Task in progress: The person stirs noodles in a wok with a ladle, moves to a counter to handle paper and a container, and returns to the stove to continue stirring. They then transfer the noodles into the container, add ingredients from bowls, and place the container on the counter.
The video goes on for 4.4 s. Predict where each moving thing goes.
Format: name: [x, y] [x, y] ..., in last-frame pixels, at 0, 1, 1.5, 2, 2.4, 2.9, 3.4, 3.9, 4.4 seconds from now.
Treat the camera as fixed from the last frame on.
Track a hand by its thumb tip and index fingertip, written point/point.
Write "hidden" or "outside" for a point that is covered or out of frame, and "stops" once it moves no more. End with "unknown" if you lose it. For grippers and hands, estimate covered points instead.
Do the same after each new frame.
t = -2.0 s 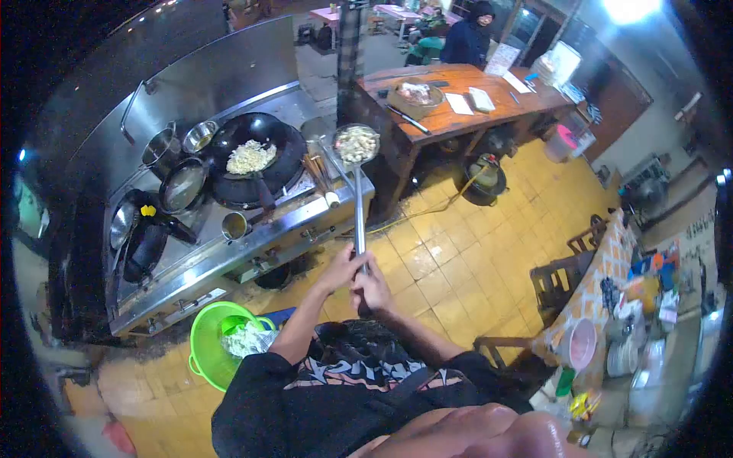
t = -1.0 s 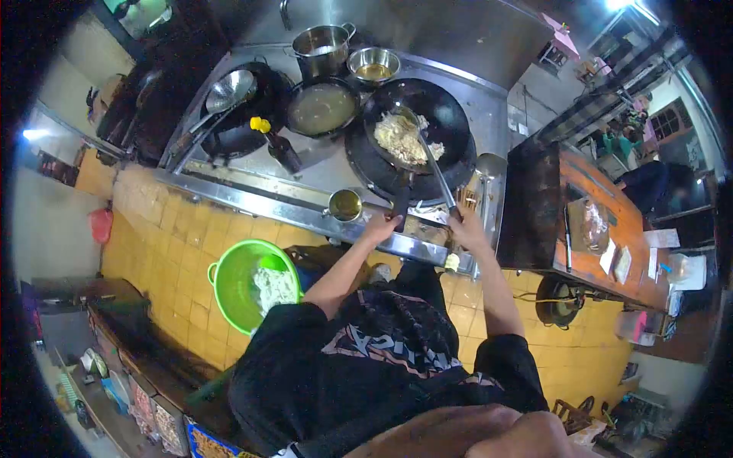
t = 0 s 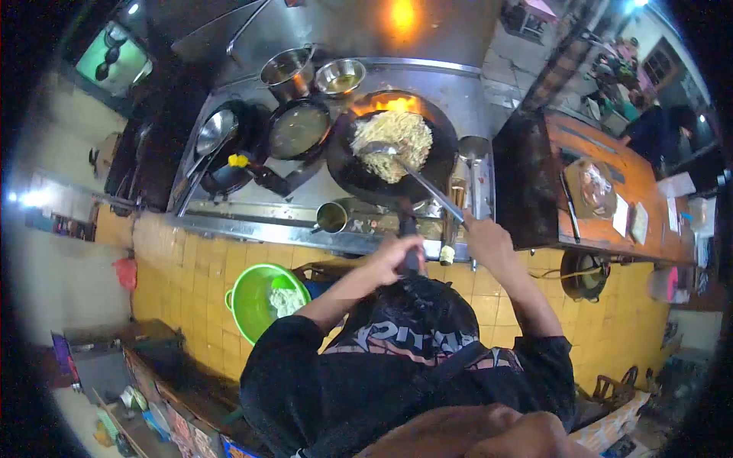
black wok with handle: [389, 151] [396, 143] [398, 131] stops
white paper slip: [621, 215] [621, 215] [621, 215] [621, 215] [621, 217] [627, 223] [663, 270] [670, 276] [675, 266]
left hand: [421, 235]/[420, 242] [395, 202]/[391, 202] [476, 208]/[472, 198] [616, 261]/[615, 259] [621, 208]/[622, 197] [626, 211]/[626, 206] [666, 257]/[666, 252] [673, 258]/[669, 257] [670, 230]/[667, 231]
right hand: [475, 228]/[469, 207] [456, 226]/[457, 207] [520, 268]/[517, 268] [564, 343]/[558, 348] [607, 316]/[606, 315] [631, 235]/[636, 228] [665, 279]/[666, 279] [671, 278]/[673, 278] [676, 272]/[677, 272]

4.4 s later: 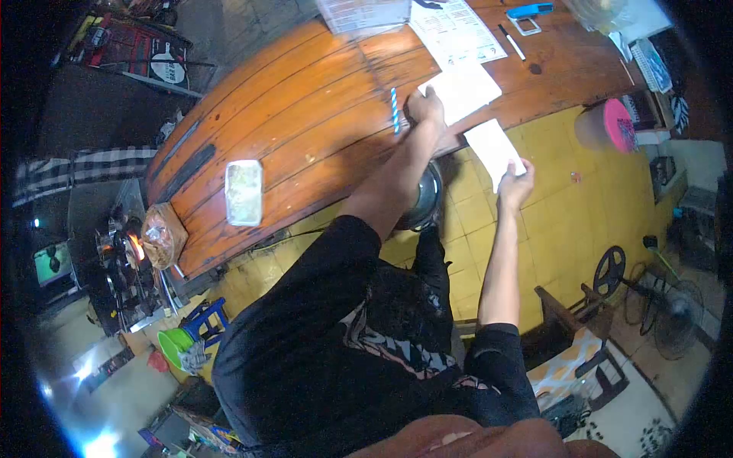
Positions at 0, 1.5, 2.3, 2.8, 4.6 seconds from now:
long metal ladle: [140, 284] [140, 284] [140, 284] [140, 284] [124, 291]
black wok with handle: [128, 254] [128, 254] [128, 254] [128, 254] [122, 292]
pile of noodles: [133, 256] [133, 256] [133, 256] [133, 256] [123, 278]
white paper slip: [494, 151] [459, 173] [195, 231] [192, 251] [192, 251]
white paper slip: [462, 92] [454, 41] [454, 41] [454, 41] hidden
left hand: [430, 83]/[428, 89] [389, 144]/[384, 141] [264, 380]/[265, 379] [201, 367]/[202, 367] [136, 327]/[138, 327]
right hand: [514, 160]/[522, 158] [475, 185]/[479, 178] [201, 240]/[198, 224] [139, 312]/[139, 304] [135, 315]/[130, 306]

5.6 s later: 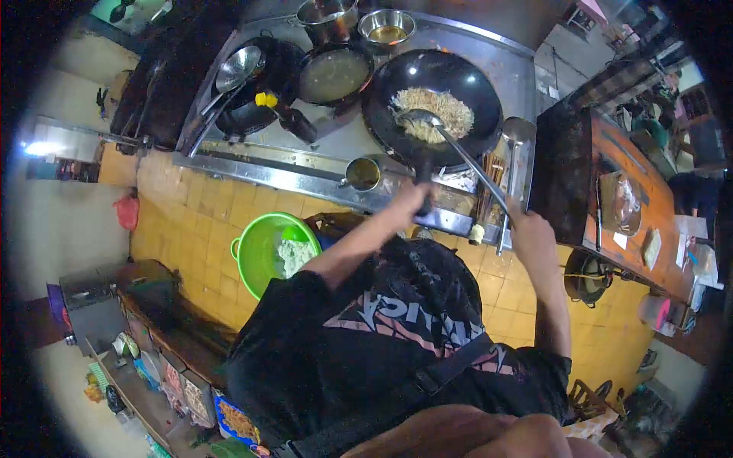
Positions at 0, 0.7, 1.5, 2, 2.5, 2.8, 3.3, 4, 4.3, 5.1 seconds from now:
long metal ladle: [460, 151] [478, 124] [457, 132] [454, 151] [489, 130] [465, 129] [454, 140] [485, 130] [472, 130] [462, 146]
pile of noodles: [433, 113] [439, 103] [431, 102] [432, 114] [443, 103] [432, 93] [432, 129] [438, 98] [430, 90] [440, 111]
left hand: [437, 184]/[437, 194] [432, 172]/[429, 169] [434, 169]/[433, 169] [438, 177]/[437, 184] [443, 206]/[440, 215] [432, 170]/[428, 168] [454, 165]/[450, 177] [446, 206]/[442, 212] [433, 168]/[428, 166] [460, 211]/[457, 222]
right hand: [521, 220]/[510, 192] [496, 199]/[503, 175] [479, 196]/[484, 175] [510, 224]/[508, 196] [526, 202]/[528, 178] [495, 171]/[499, 163] [519, 210]/[515, 185] [523, 201]/[522, 182] [499, 166]/[499, 161] [516, 222]/[506, 191]

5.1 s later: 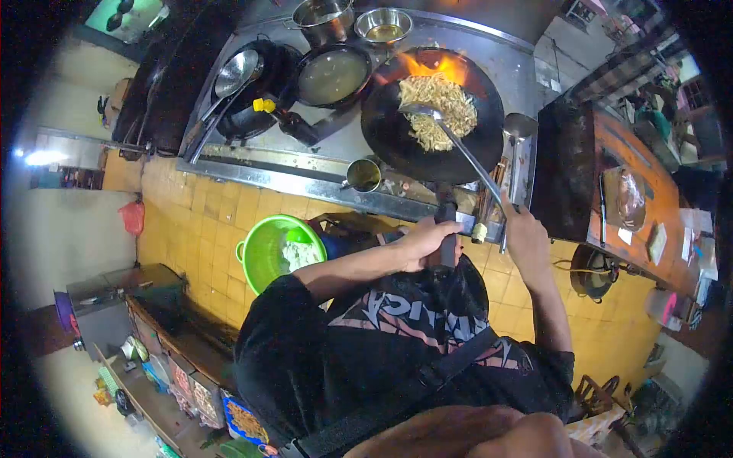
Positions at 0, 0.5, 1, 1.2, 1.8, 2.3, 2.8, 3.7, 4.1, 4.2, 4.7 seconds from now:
long metal ladle: [460, 145] [490, 129] [474, 129] [457, 121] [454, 149] [480, 133] [472, 109] [474, 141] [465, 117] [463, 134] [456, 144]
black wok with handle: [432, 117] [432, 106] [430, 101] [430, 101] [429, 109] [431, 109] [431, 100] [438, 109] [442, 105] [444, 103] [441, 98]
pile of noodles: [438, 111] [441, 101] [435, 96] [429, 95] [432, 120] [440, 98] [436, 93] [440, 103] [441, 93] stops
left hand: [459, 212]/[456, 224] [438, 192]/[435, 199] [434, 167]/[432, 168] [432, 166]/[429, 168] [441, 173]/[439, 181] [445, 205]/[442, 214] [433, 166]/[430, 164] [438, 182]/[437, 192] [439, 172]/[435, 176] [438, 170]/[435, 175] [586, 393]/[581, 388]
right hand: [517, 222]/[506, 191] [524, 214]/[525, 185] [478, 185]/[485, 169] [491, 189]/[492, 169] [510, 219]/[510, 193] [524, 208]/[524, 183] [486, 157]/[493, 154] [515, 211]/[513, 184] [490, 189]/[496, 170] [480, 191]/[487, 168] [520, 374]/[524, 368]

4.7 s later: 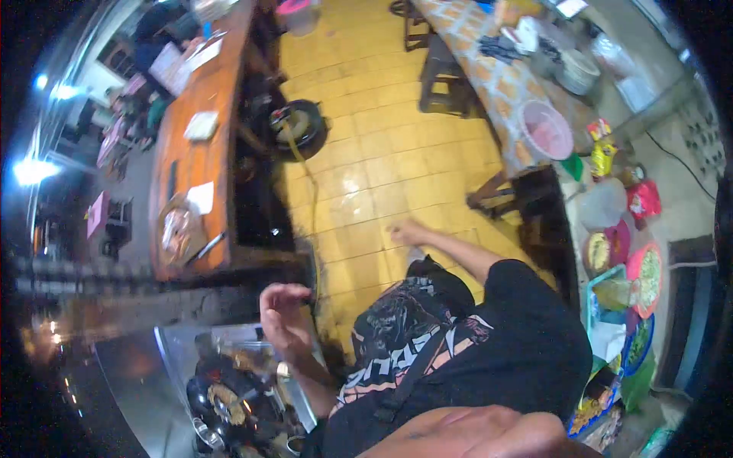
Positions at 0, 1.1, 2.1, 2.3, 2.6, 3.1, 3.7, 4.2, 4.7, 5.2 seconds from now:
long metal ladle: [243, 414] [243, 414] [243, 414] [243, 414] [243, 414] [243, 414] [243, 414] [217, 397] [230, 423] [232, 419]
clear plastic container lid: hidden [605, 42] [597, 33] outside [262, 83] [195, 120] stops
left hand: [265, 325]/[282, 297] outside outside [336, 85]/[335, 88] [385, 171]/[389, 169] [346, 197]/[345, 197] [360, 324]/[360, 320] [296, 431]/[299, 433] [278, 426]/[280, 427] [273, 424]/[278, 423]
right hand: [393, 236]/[387, 230] [617, 44]/[618, 43] [600, 21]/[602, 18] [475, 2]/outside [279, 69]/[273, 71] [203, 121]/[199, 122] [254, 359]/[240, 364] [238, 391]/[227, 387] [237, 413]/[231, 408] [245, 407]/[236, 403]

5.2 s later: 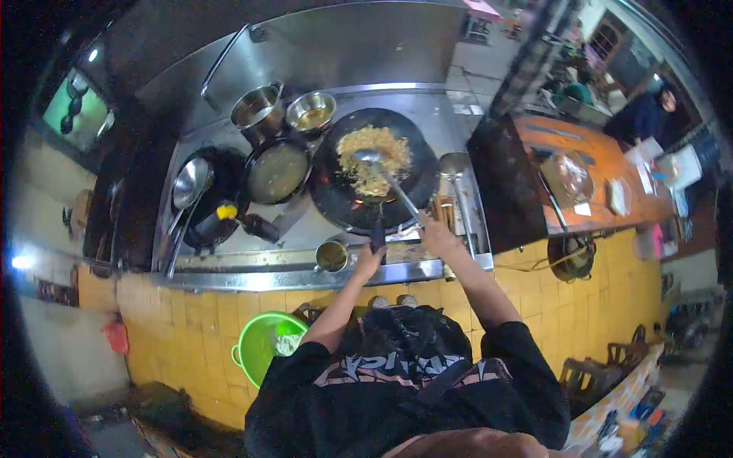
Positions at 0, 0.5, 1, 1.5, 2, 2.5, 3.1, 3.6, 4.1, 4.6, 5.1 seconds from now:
long metal ladle: [396, 189] [407, 178] [410, 189] [404, 188] [412, 189] [395, 191] [407, 209] [417, 187] [394, 189] [409, 203] [429, 176]
pile of noodles: [373, 159] [369, 164] [369, 164] [372, 163] [372, 162] [371, 161] [374, 179] [373, 168] [366, 159] [377, 176] [373, 168]
left hand: [388, 246]/[380, 247] [387, 245]/[385, 249] [386, 240]/[386, 244] [390, 239]/[390, 242] [390, 234]/[388, 239] [394, 230]/[395, 237] [418, 261]/[417, 267] [393, 244]/[391, 245] [397, 227]/[399, 233] [417, 259]/[419, 269] [394, 243]/[393, 248]
right hand: [430, 225]/[431, 211] [433, 208]/[435, 202] [444, 220]/[443, 214] [445, 221]/[441, 207] [448, 220]/[448, 215] [423, 225]/[425, 214] [461, 254]/[457, 233] [445, 223]/[444, 214] [437, 210]/[438, 202] [473, 243]/[457, 220] [475, 236]/[471, 208]

